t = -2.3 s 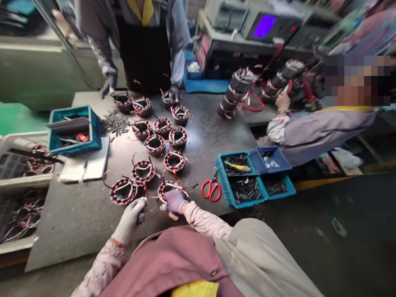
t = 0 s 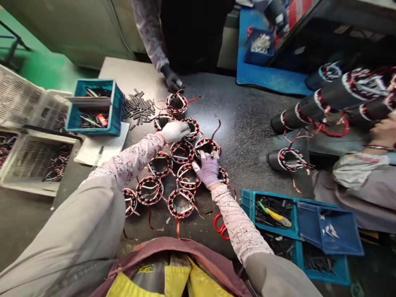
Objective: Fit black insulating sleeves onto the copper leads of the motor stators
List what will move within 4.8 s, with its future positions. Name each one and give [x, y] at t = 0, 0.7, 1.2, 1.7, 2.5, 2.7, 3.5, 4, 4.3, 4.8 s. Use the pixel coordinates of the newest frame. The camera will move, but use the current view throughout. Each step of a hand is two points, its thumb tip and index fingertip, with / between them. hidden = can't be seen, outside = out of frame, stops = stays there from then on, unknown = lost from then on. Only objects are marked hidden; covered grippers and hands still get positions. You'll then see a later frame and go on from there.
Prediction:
wound motor stator: [176, 104] [174, 121] [170, 125] [155, 142] [160, 138] stops
wound motor stator: [207, 151] [205, 161] [204, 159] stops
green and black marker pen: hidden hidden hidden hidden hidden hidden [258, 198] [233, 240] [200, 230] [200, 231]
left hand: [189, 127]/[186, 129] [167, 128]/[165, 129] unknown
right hand: [193, 163]/[201, 151] [200, 165]/[201, 155] [158, 142]/[165, 127] [156, 153]/[156, 146] [289, 247]/[283, 235] [340, 247]/[330, 233] [259, 206]/[261, 202] [234, 246]/[230, 235] [190, 243]/[196, 234] [188, 223]/[194, 229]

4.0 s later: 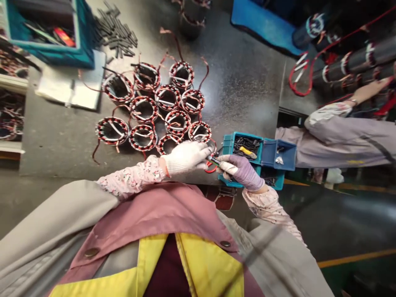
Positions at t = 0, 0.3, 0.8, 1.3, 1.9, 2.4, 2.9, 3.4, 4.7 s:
green and black marker pen: [216, 162] [189, 158] [190, 156] [215, 133] [219, 99] [204, 98] [196, 70] [170, 56] [192, 78]
left hand: [210, 170]/[211, 157] [183, 161]/[187, 152] [186, 165]/[180, 167] [159, 149]/[155, 162] [153, 151]/[153, 162] [148, 147]/[150, 159] [146, 148]/[150, 159] [144, 150]/[149, 160] [139, 158]/[143, 167]
right hand: [216, 163]/[212, 162] [182, 165]/[185, 164] [180, 149]/[184, 159] [206, 129]/[212, 134] [215, 94]/[219, 101] [202, 100]/[206, 100] [192, 72]/[195, 73] [159, 62]/[166, 66] [183, 75]/[190, 81]

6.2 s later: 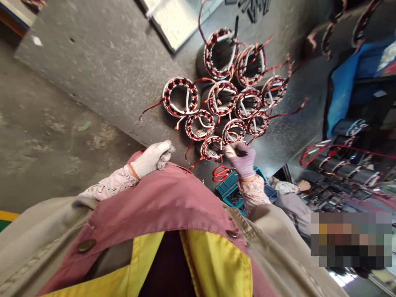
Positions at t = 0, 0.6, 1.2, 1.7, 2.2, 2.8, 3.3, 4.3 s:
green and black marker pen: [235, 151] [204, 133] [237, 103] [274, 63] [234, 59] [194, 96] [197, 94] [241, 204]
left hand: [171, 143]/[171, 151] [162, 137]/[163, 146] [163, 134]/[164, 142] [162, 130]/[162, 139] [160, 128]/[160, 138] [158, 132]/[159, 140] [157, 134]/[157, 142] [242, 204]/[241, 185]
right hand: [225, 145]/[228, 152] [197, 130]/[201, 132] [229, 100]/[234, 105] [263, 56]/[260, 72] [225, 59]/[232, 60] [182, 97]/[190, 101] [186, 93]/[195, 99] [251, 202]/[242, 198]

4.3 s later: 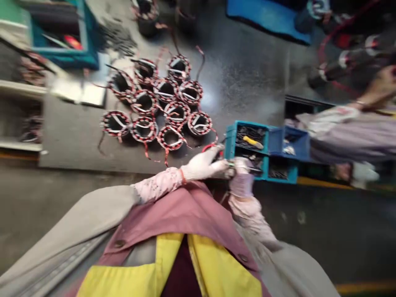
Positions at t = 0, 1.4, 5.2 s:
wound motor stator: [116, 124] [100, 123] hidden
wound motor stator: [144, 130] [114, 152] hidden
wound motor stator: [170, 137] [173, 148] [121, 124]
wound motor stator: [200, 123] [196, 143] [121, 116]
left hand: [224, 166]/[220, 150] [108, 143]/[105, 128] unknown
right hand: [233, 158]/[230, 162] [182, 147]/[200, 139] [121, 124]/[121, 122]

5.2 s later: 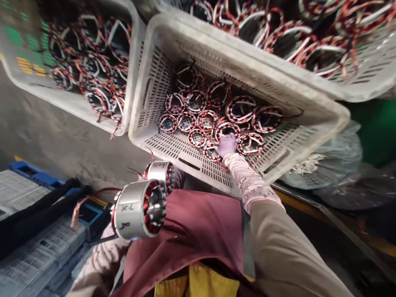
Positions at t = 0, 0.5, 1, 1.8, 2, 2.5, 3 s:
right hand: [216, 148]/[218, 141] [248, 163]/[246, 157] unknown

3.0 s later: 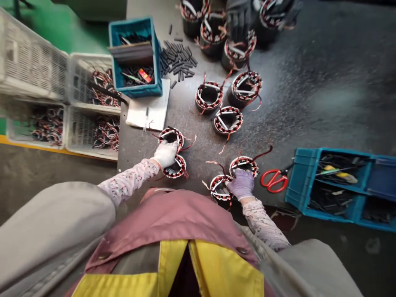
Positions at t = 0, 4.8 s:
left hand: [174, 155]/[176, 145] [79, 123]/[81, 124]
right hand: [228, 181]/[233, 174] [80, 124]/[83, 120]

